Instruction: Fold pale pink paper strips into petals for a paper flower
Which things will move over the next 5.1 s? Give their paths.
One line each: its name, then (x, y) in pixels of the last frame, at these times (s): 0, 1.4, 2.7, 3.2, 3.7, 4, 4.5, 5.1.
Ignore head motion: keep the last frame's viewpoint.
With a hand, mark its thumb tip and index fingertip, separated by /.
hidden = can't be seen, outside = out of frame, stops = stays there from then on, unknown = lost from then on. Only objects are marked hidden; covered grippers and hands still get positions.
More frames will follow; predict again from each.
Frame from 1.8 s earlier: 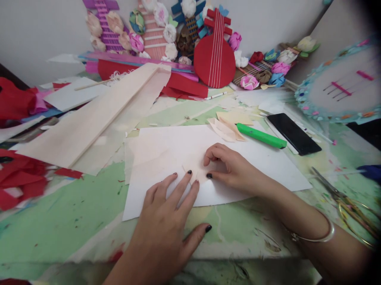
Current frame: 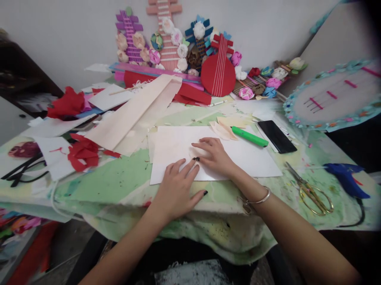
pale pink paper petal: (192, 151) (200, 153) (200, 144) stops
sheer pale pink sheet: (170, 146) (172, 145) (174, 141) (174, 139) (173, 139) (174, 137) (173, 136) (173, 134)
left hand: (203, 190)/(199, 168) (203, 191)/(202, 169) (195, 170)/(197, 168) (198, 162)/(198, 164) (196, 155)/(196, 160) (198, 163)/(198, 156) (190, 153)/(194, 154) (191, 155)/(194, 158)
right hand: (199, 157)/(193, 145) (216, 157)/(208, 144) (208, 166)/(201, 159) (208, 157)/(203, 158) (206, 161)/(201, 156) (206, 156)/(201, 157) (203, 162)/(197, 151) (208, 155)/(199, 157)

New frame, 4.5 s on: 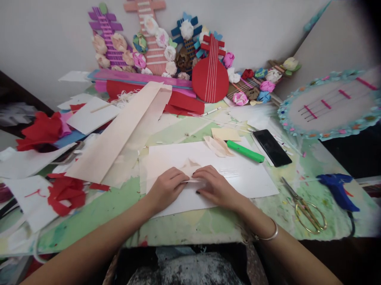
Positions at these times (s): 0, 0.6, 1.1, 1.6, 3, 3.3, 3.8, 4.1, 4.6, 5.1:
right hand: (199, 190)/(192, 179) (204, 180)/(195, 182) (203, 178)/(193, 172) stops

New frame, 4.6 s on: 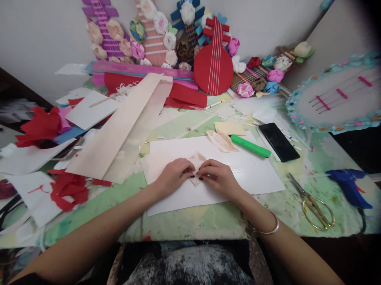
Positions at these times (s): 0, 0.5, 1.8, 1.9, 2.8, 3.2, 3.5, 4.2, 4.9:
sheer pale pink sheet: (164, 161) (165, 162) (164, 168) stops
left hand: (190, 172)/(193, 174) (194, 178)/(194, 181) (199, 210)/(197, 184) (201, 211)/(199, 183) (201, 211)/(199, 185) (201, 212)/(200, 185) (201, 211)/(199, 186) (200, 211)/(196, 184) (199, 211)/(198, 186)
right hand: (203, 175)/(197, 177) (204, 176)/(194, 178) (203, 176)/(194, 177) (203, 175)/(194, 175) (204, 174)/(196, 169) (202, 178)/(194, 169) (208, 173)/(202, 164) (205, 177)/(203, 178) (204, 178)/(199, 179)

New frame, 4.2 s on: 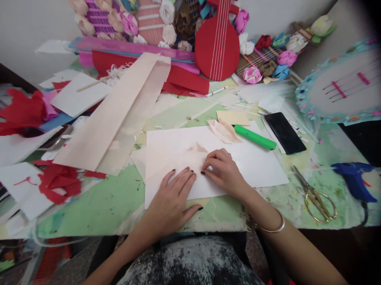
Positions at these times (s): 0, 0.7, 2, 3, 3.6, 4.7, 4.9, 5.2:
pale pink paper petal: (195, 158) (195, 157) (195, 158) (195, 158) (195, 158) (204, 164) (206, 164) (203, 161)
sheer pale pink sheet: (162, 159) (162, 159) (161, 161) (162, 158) (165, 158) (163, 152) stops
left hand: (200, 204)/(196, 176) (199, 204)/(198, 179) (200, 207)/(199, 179) (188, 201)/(194, 178) (169, 196)/(189, 176) (189, 169)/(197, 164) (195, 166)/(198, 166) (193, 164)/(198, 164)
right hand: (206, 169)/(204, 170) (205, 170)/(199, 172) (208, 187)/(201, 172) (199, 195)/(194, 178) (199, 195)/(195, 178) (225, 176)/(217, 181) (221, 177)/(216, 178) (218, 179)/(212, 169)

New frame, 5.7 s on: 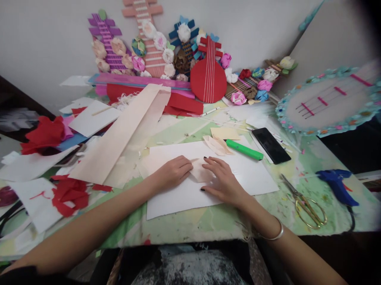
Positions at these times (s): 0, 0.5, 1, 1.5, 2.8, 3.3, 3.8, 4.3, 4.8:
sheer pale pink sheet: (163, 162) (162, 164) (160, 165) (158, 165) (156, 165) (158, 166) (156, 167) (155, 169) (154, 171)
left hand: (191, 170)/(193, 171) (190, 172)/(196, 168) (184, 176)/(189, 172) (184, 180)/(187, 180) (182, 181)/(184, 175) (185, 185)/(187, 178) (182, 176)/(183, 179) (183, 177)/(183, 181) (184, 180)/(184, 183)
right hand: (204, 186)/(203, 167) (200, 178)/(202, 164) (209, 175)/(204, 177) (207, 178)/(201, 179) (208, 178)/(202, 180) (208, 177)/(204, 179) stops

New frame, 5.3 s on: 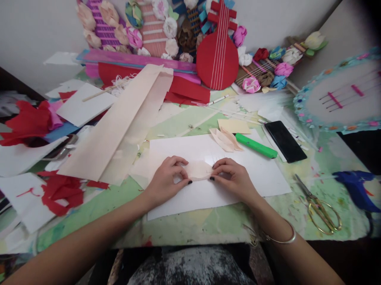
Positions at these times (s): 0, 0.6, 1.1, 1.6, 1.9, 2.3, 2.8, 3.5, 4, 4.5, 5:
sheer pale pink sheet: (155, 169) (155, 168) (155, 168) (156, 168) (155, 168) (155, 168) (157, 169) (167, 173) (165, 175) (164, 173) (161, 172)
left hand: (187, 178)/(185, 182) (186, 178)/(186, 182) (186, 178)/(185, 182) (186, 178)/(185, 182) (185, 177)/(185, 182) (186, 178)/(185, 182) (191, 179)/(194, 180) (198, 196)/(207, 185) (194, 198)/(204, 187) (190, 197)/(202, 186) (187, 195)/(196, 186)
right hand: (213, 175)/(212, 177) (211, 174)/(213, 177) (212, 176)/(212, 178) (212, 178)/(213, 181) (211, 179)/(213, 182) (212, 181)/(214, 184) (213, 182)/(212, 182) (212, 181)/(212, 178) (211, 190)/(201, 184) (212, 192)/(201, 185) (212, 193)/(201, 188)

